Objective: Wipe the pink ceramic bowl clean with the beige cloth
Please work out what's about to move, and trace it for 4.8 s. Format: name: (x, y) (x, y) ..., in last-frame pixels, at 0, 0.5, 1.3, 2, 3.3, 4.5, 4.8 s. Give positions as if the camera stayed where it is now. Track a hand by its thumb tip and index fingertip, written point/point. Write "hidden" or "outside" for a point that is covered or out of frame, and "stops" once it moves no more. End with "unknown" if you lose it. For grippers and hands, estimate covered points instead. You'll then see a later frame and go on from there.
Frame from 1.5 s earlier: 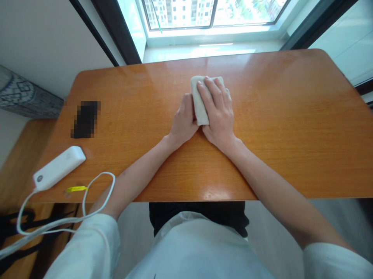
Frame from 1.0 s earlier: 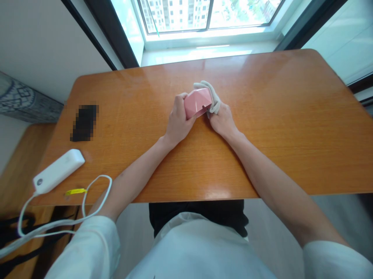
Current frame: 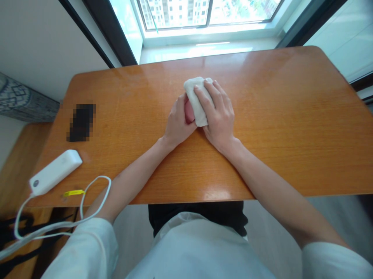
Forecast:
pink ceramic bowl: (190, 111) (193, 107) (195, 106) stops
beige cloth: (198, 98) (201, 96) (192, 103) (213, 93) (211, 95) stops
left hand: (204, 116)/(193, 97) (198, 112)/(191, 94) (197, 112)/(192, 100) (199, 112)/(192, 94) (199, 113)/(192, 94) stops
right hand: (198, 110)/(194, 88) (199, 109)/(200, 85) (190, 123)/(183, 99) (206, 103)/(201, 85) (204, 105)/(201, 85) (202, 109)/(204, 85) (202, 109)/(204, 86)

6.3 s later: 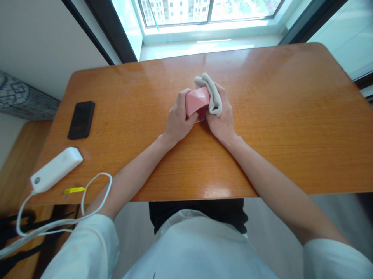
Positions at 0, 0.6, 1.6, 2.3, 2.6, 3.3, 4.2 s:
pink ceramic bowl: (198, 103) (197, 103) hidden (193, 105) (198, 103) (200, 103) (191, 113)
beige cloth: (212, 93) (212, 93) (193, 101) (202, 96) (213, 92) (215, 93) (198, 99)
right hand: (202, 105)/(205, 83) (202, 106)/(205, 82) (192, 119)/(181, 97) (201, 107)/(197, 86) (204, 104)/(205, 82) (209, 102)/(211, 79) (197, 111)/(190, 89)

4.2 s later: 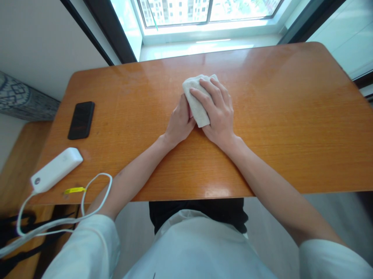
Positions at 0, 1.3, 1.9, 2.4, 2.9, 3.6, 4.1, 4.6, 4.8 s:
pink ceramic bowl: (191, 113) (200, 103) (200, 104) (193, 113) (193, 113) (199, 105) (199, 107) (192, 118) (194, 114)
beige cloth: (197, 98) (215, 91) (214, 93) (200, 99) (201, 101) (214, 93) (211, 94) (199, 100) (201, 99)
left hand: (200, 111)/(194, 93) (204, 112)/(196, 91) (203, 113)/(196, 91) (206, 117)/(197, 98) (206, 115)/(197, 99) (204, 114)/(196, 95) (204, 116)/(196, 96) (205, 117)/(196, 96) (206, 117)/(197, 100)
right hand: (196, 111)/(189, 89) (203, 100)/(205, 80) (204, 103)/(208, 82) (200, 109)/(195, 88) (199, 107)/(197, 88) (206, 100)/(206, 84) (207, 102)/(207, 84) (196, 109)/(192, 91) (198, 108)/(197, 87)

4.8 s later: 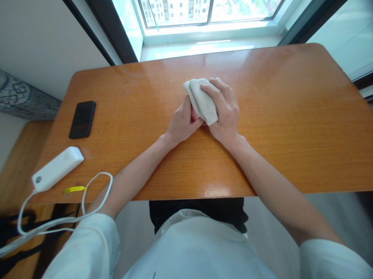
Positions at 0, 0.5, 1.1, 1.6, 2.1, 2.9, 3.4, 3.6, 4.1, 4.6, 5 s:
pink ceramic bowl: (195, 114) (200, 107) (200, 108) (195, 116) (199, 107) (197, 112) (195, 115) (198, 108) (198, 107) (194, 117) (199, 107)
beige cloth: (202, 99) (213, 93) (211, 94) (201, 100) (212, 93) (200, 101) (203, 99) (210, 93) (210, 93) (201, 99) (212, 92)
right hand: (199, 107)/(198, 87) (206, 100)/(209, 82) (207, 103)/(209, 81) (202, 107)/(201, 87) (208, 98)/(211, 80) (201, 106)/(195, 90) (204, 103)/(203, 86) (206, 99)/(210, 81) (206, 102)/(210, 82) (204, 104)/(203, 84) (207, 99)/(210, 82)

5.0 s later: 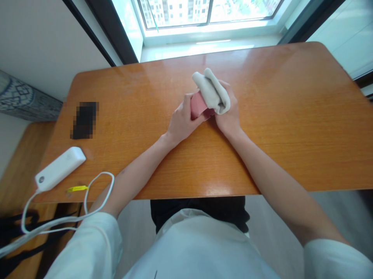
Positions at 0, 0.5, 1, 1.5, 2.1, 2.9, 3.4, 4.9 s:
pink ceramic bowl: (199, 106) (198, 103) (190, 112) (198, 105) (199, 105) (198, 111) (199, 107) (200, 106)
beige cloth: (213, 91) (212, 91) (197, 98) (208, 93) (210, 93) (205, 95) (209, 94) (213, 92)
left hand: (208, 113)/(198, 99) (206, 113)/(196, 94) (202, 110)/(192, 101) (203, 109)/(197, 90) (206, 112)/(197, 92) (208, 114)/(199, 97) (208, 114)/(198, 96) (206, 114)/(198, 100)
right hand: (207, 98)/(210, 81) (206, 102)/(216, 75) (198, 111)/(189, 93) (206, 100)/(204, 80) (207, 101)/(207, 83) (206, 102)/(204, 84) (206, 101)/(207, 82) (210, 100)/(209, 79)

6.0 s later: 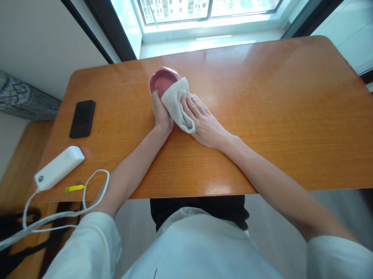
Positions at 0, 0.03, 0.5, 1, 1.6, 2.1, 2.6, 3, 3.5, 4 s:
pink ceramic bowl: hidden hidden (183, 92) (191, 102) (196, 101) stops
beige cloth: (178, 105) (177, 106) (188, 141) (194, 163) (194, 163) (194, 163) (195, 169) (188, 148) (178, 152) (190, 178)
right hand: (187, 128)/(177, 101) (188, 129)/(177, 103) (197, 158)/(179, 139) (200, 165)/(192, 139) (189, 118)/(198, 85) (208, 111)/(216, 90) (216, 153)/(205, 148) (249, 138)/(234, 143) (198, 141)/(201, 131) (253, 204)/(251, 206)

